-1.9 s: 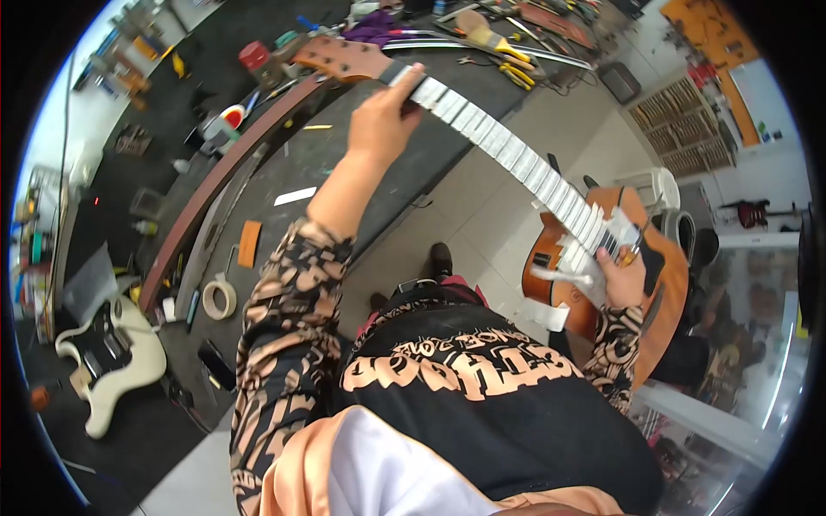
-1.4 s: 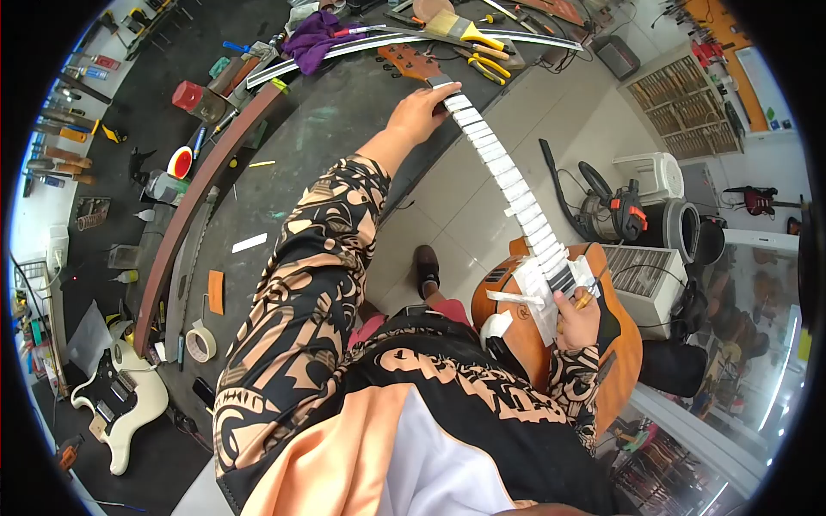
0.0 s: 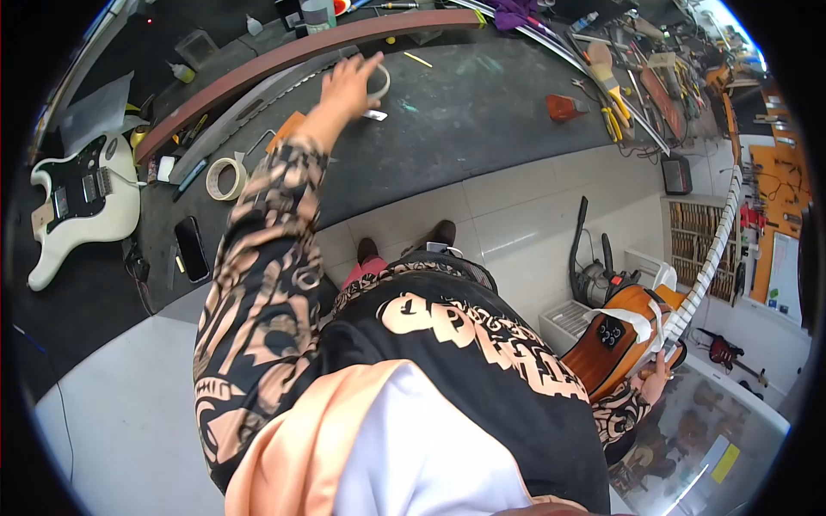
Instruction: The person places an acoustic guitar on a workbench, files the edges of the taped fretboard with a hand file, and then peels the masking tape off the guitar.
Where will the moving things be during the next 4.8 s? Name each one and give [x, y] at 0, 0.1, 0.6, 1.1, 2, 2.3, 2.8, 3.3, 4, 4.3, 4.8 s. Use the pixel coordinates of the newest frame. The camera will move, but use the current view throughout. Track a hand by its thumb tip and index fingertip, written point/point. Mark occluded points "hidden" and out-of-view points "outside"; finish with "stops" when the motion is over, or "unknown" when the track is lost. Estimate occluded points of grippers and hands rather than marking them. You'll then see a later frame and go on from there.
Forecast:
acoustic guitar with taped fretboard: [658, 335] [658, 335] [688, 320] [686, 348] [658, 374] [669, 372] [682, 345] [679, 352] [692, 265] [666, 236] [620, 201]
thin masking tape roll: [373, 81] [372, 65] [427, 41] stops
orange rectangular block: [287, 129] [287, 129] [287, 129] [265, 112] [379, 39] stops
metal hex key: [258, 141] [258, 141] [258, 141] hidden hidden [334, 41] [326, 44] stops
small flat metal strip: [372, 115] [372, 115] [372, 115] [372, 115] [372, 115] [372, 115] [368, 85] [460, 25] [524, 36] stops
wide masking tape roll: [226, 179] [226, 179] [226, 179] [226, 179] [226, 179] [226, 179] [226, 179] [226, 179] [181, 187] [173, 195] [204, 190]
left hand: [374, 103]/[380, 56] [376, 84]/[376, 43] [313, 149]/[299, 122] [274, 127]/[262, 109] [325, 58]/[320, 50] [326, 45]/[328, 38] [348, 85]/[350, 78] [435, 30]/[440, 10] [215, 168]/[203, 146] [197, 184]/[187, 156] [424, 281]/[397, 186]
right hand: [664, 351]/[660, 360] [665, 351]/[659, 358] [706, 338]/[703, 333] [692, 374]/[693, 368] [659, 401]/[674, 398] [669, 396]/[684, 394] [673, 327]/[690, 321] [632, 246]/[646, 232] [577, 218]/[590, 205] [594, 204]/[604, 194] [600, 177]/[604, 169]

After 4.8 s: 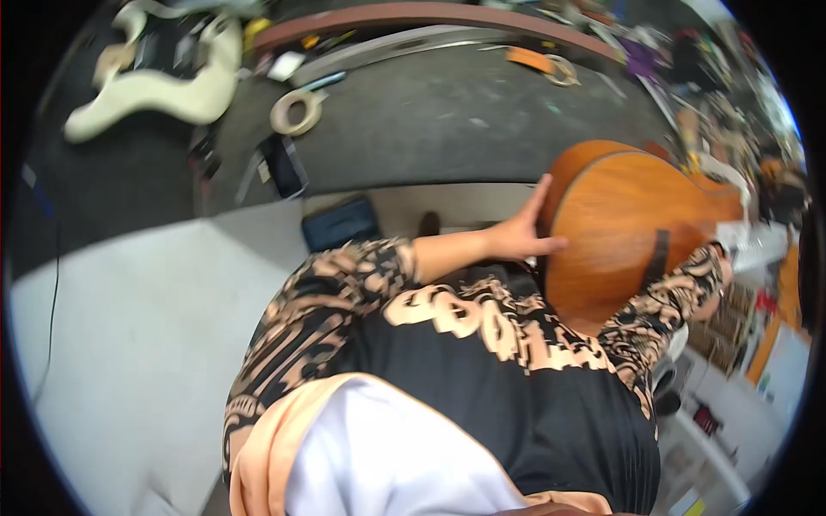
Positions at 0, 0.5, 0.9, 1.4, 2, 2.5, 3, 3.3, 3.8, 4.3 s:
acoustic guitar with taped fretboard: [684, 239] [649, 166] [618, 144] [603, 151] [587, 150] [586, 153] [577, 154] [623, 167] [616, 167] [617, 175]
hand file with wooden handle: hidden [706, 202] [647, 171] [636, 177] [616, 174] [613, 174] [688, 190] [708, 221] [693, 193] [695, 207]
reddish wooden neck rest: [658, 151] [658, 151] [658, 151] [658, 151] [658, 151] [658, 151] [658, 151] [658, 151] [689, 192] [693, 198]
left hand: [562, 251]/[544, 176] [481, 109]/[484, 92] [398, 105]/[427, 107] [404, 111]/[422, 113] unknown
right hand: [681, 211]/[683, 207] [706, 173]/[705, 170] [641, 141]/[647, 158] [620, 146]/[625, 158] [601, 146]/[607, 154] [592, 147]/[601, 153] [659, 175]/[667, 189] [689, 213]/[699, 213] [683, 192]/[690, 190] [683, 199]/[695, 204]

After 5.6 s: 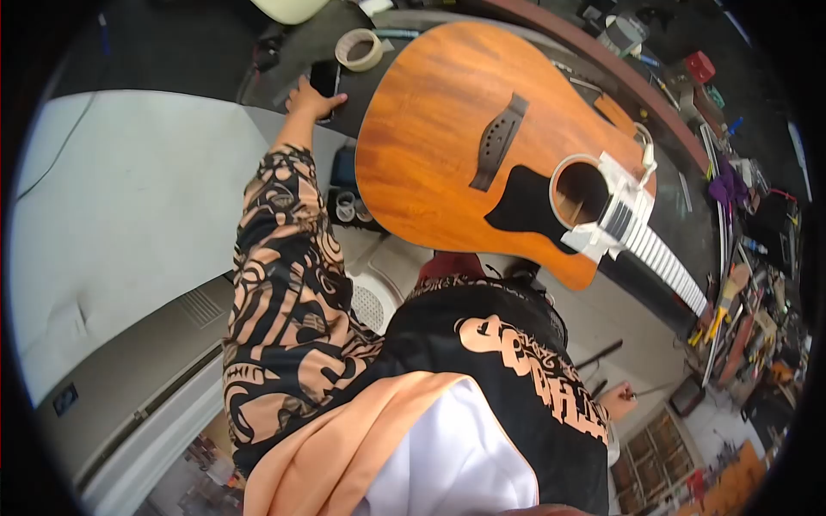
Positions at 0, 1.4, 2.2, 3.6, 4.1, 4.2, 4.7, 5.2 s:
hand file with wooden handle: [641, 392] [601, 431] [581, 453] [720, 358] [718, 361] [714, 363] [712, 367] [717, 357]
black smartphone: [323, 88] [452, 320] hidden hidden hidden hidden hidden hidden
left hand: [343, 96]/[298, 80] [462, 340]/[454, 318] [545, 320]/[529, 309] [700, 340]/[708, 326] [699, 338]/[703, 324] [709, 347]/[710, 333] [721, 359]/[719, 353] [724, 352]/[723, 346]
right hand: [627, 382]/[625, 391] [581, 424]/[580, 429] [568, 444]/[567, 449] [713, 376]/[726, 368] [708, 384]/[719, 373] [704, 385]/[715, 375] [705, 387]/[703, 372] [708, 381]/[709, 365]

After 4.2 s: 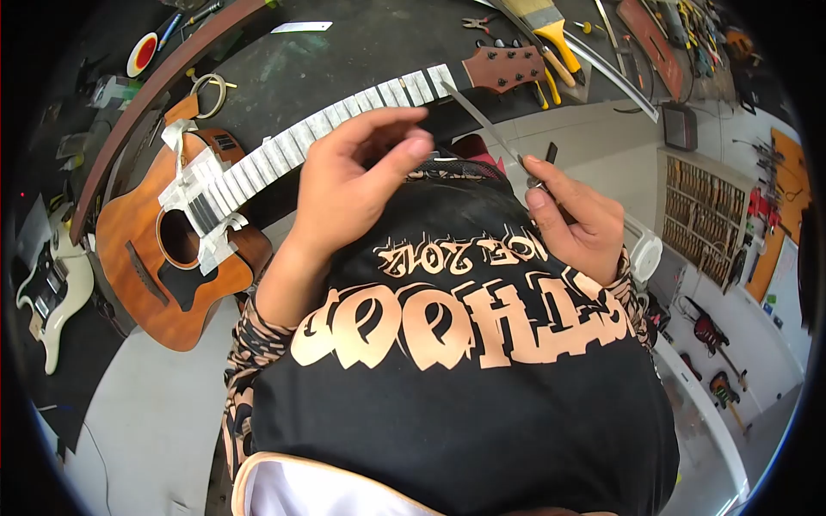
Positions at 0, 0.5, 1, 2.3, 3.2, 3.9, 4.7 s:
hand file with wooden handle: [501, 139] [484, 160] [492, 125] [473, 104] [439, 65] [466, 96] [451, 113]
left hand: [421, 146]/[419, 116] [466, 135]/[468, 123] [471, 111]/[475, 98] [430, 136]/[438, 91] [435, 131]/[432, 92] [434, 132]/[427, 91] [405, 148]/[397, 107]
right hand: [529, 192]/[527, 156] [520, 202]/[492, 176] [526, 179]/[509, 146] [497, 136]/[489, 112] [482, 90]/[464, 68] [503, 125]/[488, 101] [489, 136]/[473, 113]

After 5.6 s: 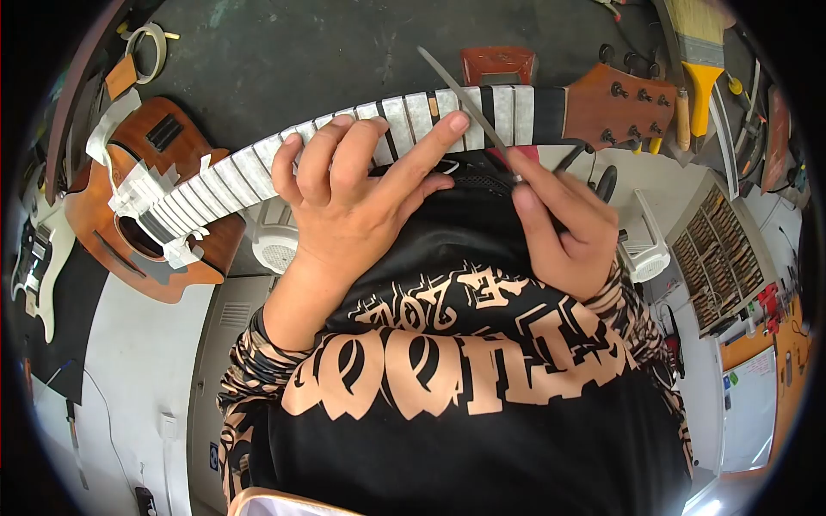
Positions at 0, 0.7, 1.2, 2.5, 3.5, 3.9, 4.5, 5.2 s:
acoustic guitar with taped fretboard: [155, 224] [154, 231] [154, 232] [152, 238] [154, 245] [152, 247] [152, 246] [159, 247]
hand file with wooden handle: [478, 116] [401, 99] [427, 104] [374, 108] [412, 165] [342, 166] [346, 157] [453, 142]
left hand: [443, 179]/[451, 129] [414, 183]/[406, 128] [424, 184]/[421, 134] [399, 193]/[383, 142] [371, 200]/[345, 148] [348, 203]/[314, 154] [334, 204]/[299, 158] [360, 231]/[339, 179]
right hand: [514, 186]/[502, 144] [488, 170]/[456, 133] [488, 190]/[472, 147] [447, 184]/[419, 146] [451, 237]/[443, 203] [409, 223]/[380, 202] [407, 225]/[385, 195] [476, 233]/[477, 198]

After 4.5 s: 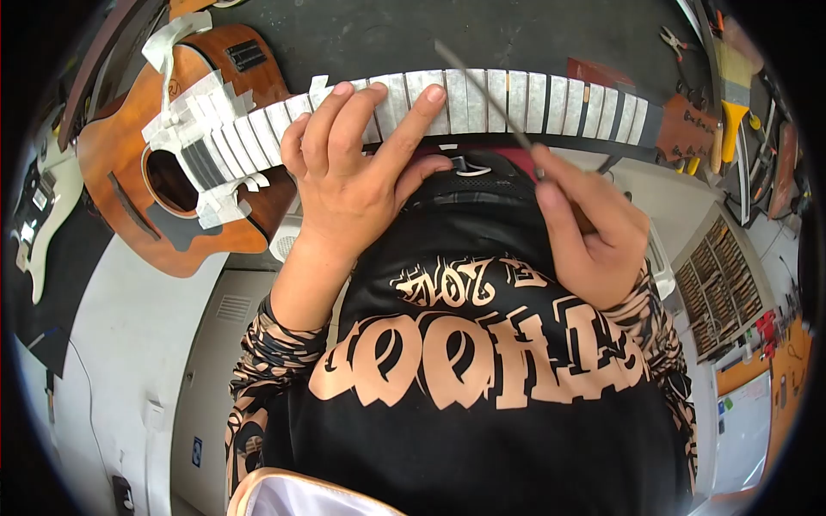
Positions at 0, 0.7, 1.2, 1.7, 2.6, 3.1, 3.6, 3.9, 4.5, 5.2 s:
acoustic guitar with taped fretboard: [203, 165] [220, 160] [236, 154] [235, 154] [228, 159] [204, 164] stops
hand file with wooden handle: [497, 106] [588, 119] [519, 86] [507, 84] [508, 140] [428, 140] [420, 133] [347, 85] [325, 86] [397, 142]
left hand: [439, 161]/[431, 98] [473, 191]/[484, 125] [484, 180]/[500, 119] [481, 181]/[492, 118] [450, 184]/[452, 118] [372, 176]/[357, 116] [369, 176]/[356, 117] [363, 180]/[347, 120] [342, 182]/[326, 128] [342, 180]/[326, 127]
right hand: [541, 185]/[538, 146] [595, 203]/[606, 169] [562, 176]/[561, 133] [555, 179]/[551, 134] [541, 221]/[543, 180] [470, 218]/[460, 177] [450, 215]/[446, 173] [419, 166]/[384, 129] [391, 162]/[360, 126] [430, 217]/[421, 179]

